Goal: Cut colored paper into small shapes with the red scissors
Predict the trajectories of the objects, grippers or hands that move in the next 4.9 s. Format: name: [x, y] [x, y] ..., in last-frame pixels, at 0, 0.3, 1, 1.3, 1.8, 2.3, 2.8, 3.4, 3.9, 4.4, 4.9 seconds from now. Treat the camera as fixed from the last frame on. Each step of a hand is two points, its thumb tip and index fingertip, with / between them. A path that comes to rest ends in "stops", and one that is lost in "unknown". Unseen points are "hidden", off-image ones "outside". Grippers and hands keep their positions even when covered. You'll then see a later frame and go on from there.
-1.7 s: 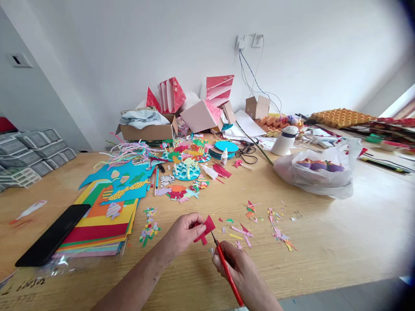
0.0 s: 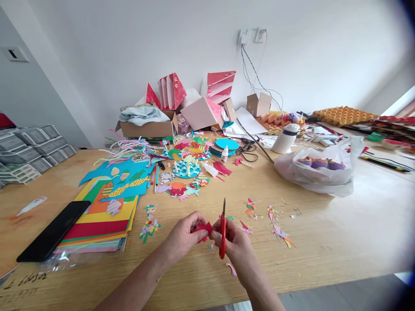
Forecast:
red scissors: [223, 233] [224, 235] [222, 260] [221, 256] [218, 259] [218, 258] [217, 258] [221, 238] [220, 265] stops
larger red paper piece: [204, 231] [206, 231] [205, 230] [202, 231] [198, 224] [202, 229] [201, 235] [204, 235] [201, 227] [203, 230] [204, 232]
left hand: [210, 232]/[207, 229] [210, 229]/[208, 234] [210, 226]/[206, 232] [208, 224]/[203, 230] [199, 222]/[198, 225] [203, 229]/[203, 234] [205, 237]/[204, 242] [210, 240]/[207, 241] [203, 226]/[201, 231] [206, 230]/[205, 235] [207, 235]/[206, 239]
right hand: [211, 232]/[216, 233] [214, 230]/[218, 234] [208, 249]/[222, 262] [208, 245]/[219, 260] [208, 247]/[217, 259] [208, 248]/[220, 260] [208, 249]/[218, 262] [210, 235]/[214, 238] [212, 258]/[223, 268] [208, 254]/[221, 266] [208, 252]/[219, 266]

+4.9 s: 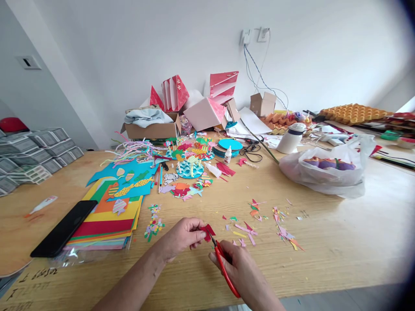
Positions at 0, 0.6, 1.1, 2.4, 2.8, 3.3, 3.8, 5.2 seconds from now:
red scissors: [222, 263] [224, 238] [224, 236] [212, 266] [225, 253] [251, 234] [253, 266] [254, 267]
tiny red paper cutout: hidden hidden hidden hidden hidden [235, 234] [243, 225] [244, 230]
left hand: [210, 235]/[209, 239] [208, 231]/[205, 239] [210, 236]/[210, 240] [199, 232]/[200, 239] [203, 230]/[201, 235] [237, 237]/[235, 239] [247, 224]/[244, 229] [248, 226]/[244, 231]
right hand: [211, 252]/[222, 266] [210, 236]/[217, 239] [216, 233]/[221, 238] [203, 252]/[209, 272] [212, 246]/[218, 253] [237, 230]/[243, 233] [242, 251]/[249, 264] [241, 251]/[254, 271]

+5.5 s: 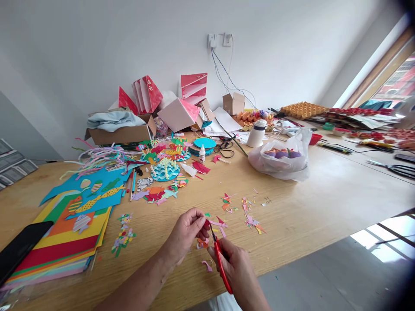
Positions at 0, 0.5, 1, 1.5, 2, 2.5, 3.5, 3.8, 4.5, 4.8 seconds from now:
left hand: [209, 218]/[207, 225] [209, 221]/[207, 226] [212, 223]/[208, 229] [211, 222]/[208, 229] [213, 227]/[210, 232] [211, 226]/[208, 231] [209, 224]/[207, 230] [210, 227]/[208, 232] stops
right hand: [209, 244]/[220, 263] [208, 247]/[221, 263] [209, 247]/[218, 262] [208, 250]/[220, 265] [208, 249]/[219, 265] [208, 251]/[220, 267] [209, 251]/[222, 267] [208, 251]/[221, 267] [208, 252]/[211, 260] [207, 251]/[214, 262]

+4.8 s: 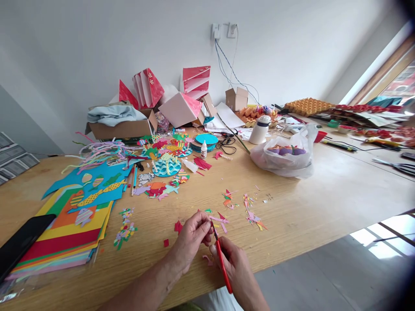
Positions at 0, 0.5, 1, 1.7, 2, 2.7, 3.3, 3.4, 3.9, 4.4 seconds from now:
red scissors: [221, 257] [224, 253] [221, 229] [221, 229] [215, 252] [210, 249] [212, 249] [212, 249] [215, 239] [211, 240]
tiny red paper cutout: [211, 223] [210, 222] [209, 227] [205, 225] [200, 217] [203, 219] [204, 221] [204, 221] [201, 218] [197, 214]
left hand: [215, 224]/[211, 229] [212, 222]/[210, 226] [211, 226]/[210, 230] [207, 225]/[206, 229] [201, 217]/[199, 221] [205, 219]/[204, 223] [206, 221]/[204, 224] [206, 220]/[205, 224] [202, 217]/[200, 222] [199, 216]/[198, 220]
right hand: [208, 246]/[216, 257] [212, 247]/[221, 255] [212, 228]/[215, 230] [213, 227]/[215, 233] [205, 240]/[212, 253] [204, 237]/[210, 246] [206, 239]/[214, 251] [206, 240]/[214, 252] [206, 232]/[216, 245] [201, 233]/[212, 246]

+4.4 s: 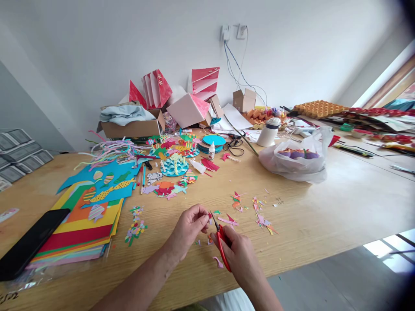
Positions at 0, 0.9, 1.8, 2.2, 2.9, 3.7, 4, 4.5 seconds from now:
red scissors: [222, 242] [221, 222] [226, 237] [229, 239] [233, 250] [223, 227] [226, 233] [223, 252]
small red paper square: [175, 242] [175, 242] [175, 242] [175, 242] [177, 242] [212, 226] [212, 223] [214, 219]
tiny red paper cutout: [209, 215] [207, 225] hidden hidden hidden hidden hidden hidden
left hand: [212, 217]/[210, 220] [206, 223]/[205, 230] [134, 226]/[134, 235] [149, 228]/[155, 229] [176, 238]/[177, 243] [213, 227]/[213, 227] [214, 222]/[211, 225] [215, 215]/[212, 220]
right hand: [212, 234]/[223, 248] [209, 224]/[213, 222] [221, 233]/[226, 241] [223, 234]/[229, 243] [224, 245]/[232, 254] [214, 224]/[216, 226] [217, 227]/[219, 231] [213, 240]/[218, 250]

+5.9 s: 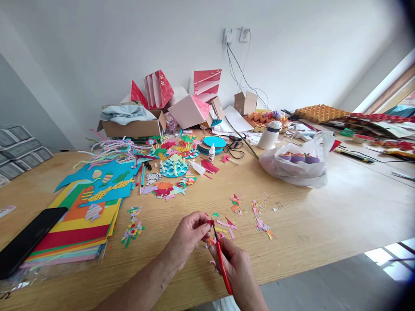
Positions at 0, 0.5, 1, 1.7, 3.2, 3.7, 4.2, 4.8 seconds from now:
red scissors: [220, 259] [221, 260] [223, 260] [223, 262] [222, 264] [219, 265] [219, 268] [226, 260]
small red paper square: [211, 223] [211, 222] [213, 221] [213, 226] [211, 226] [208, 227] [206, 232] [191, 234]
left hand: [214, 224]/[211, 228] [213, 222]/[209, 226] [216, 222]/[212, 227] [217, 227]/[214, 230] [214, 227]/[210, 231] [210, 228]/[206, 231] [209, 233]/[205, 235] [192, 230]/[191, 232]
right hand: [207, 247]/[216, 260] [208, 247]/[218, 262] [210, 249]/[220, 263] [211, 251]/[222, 265] [212, 253]/[221, 270] [209, 255]/[218, 269] [208, 257]/[221, 271] [215, 247]/[224, 261]

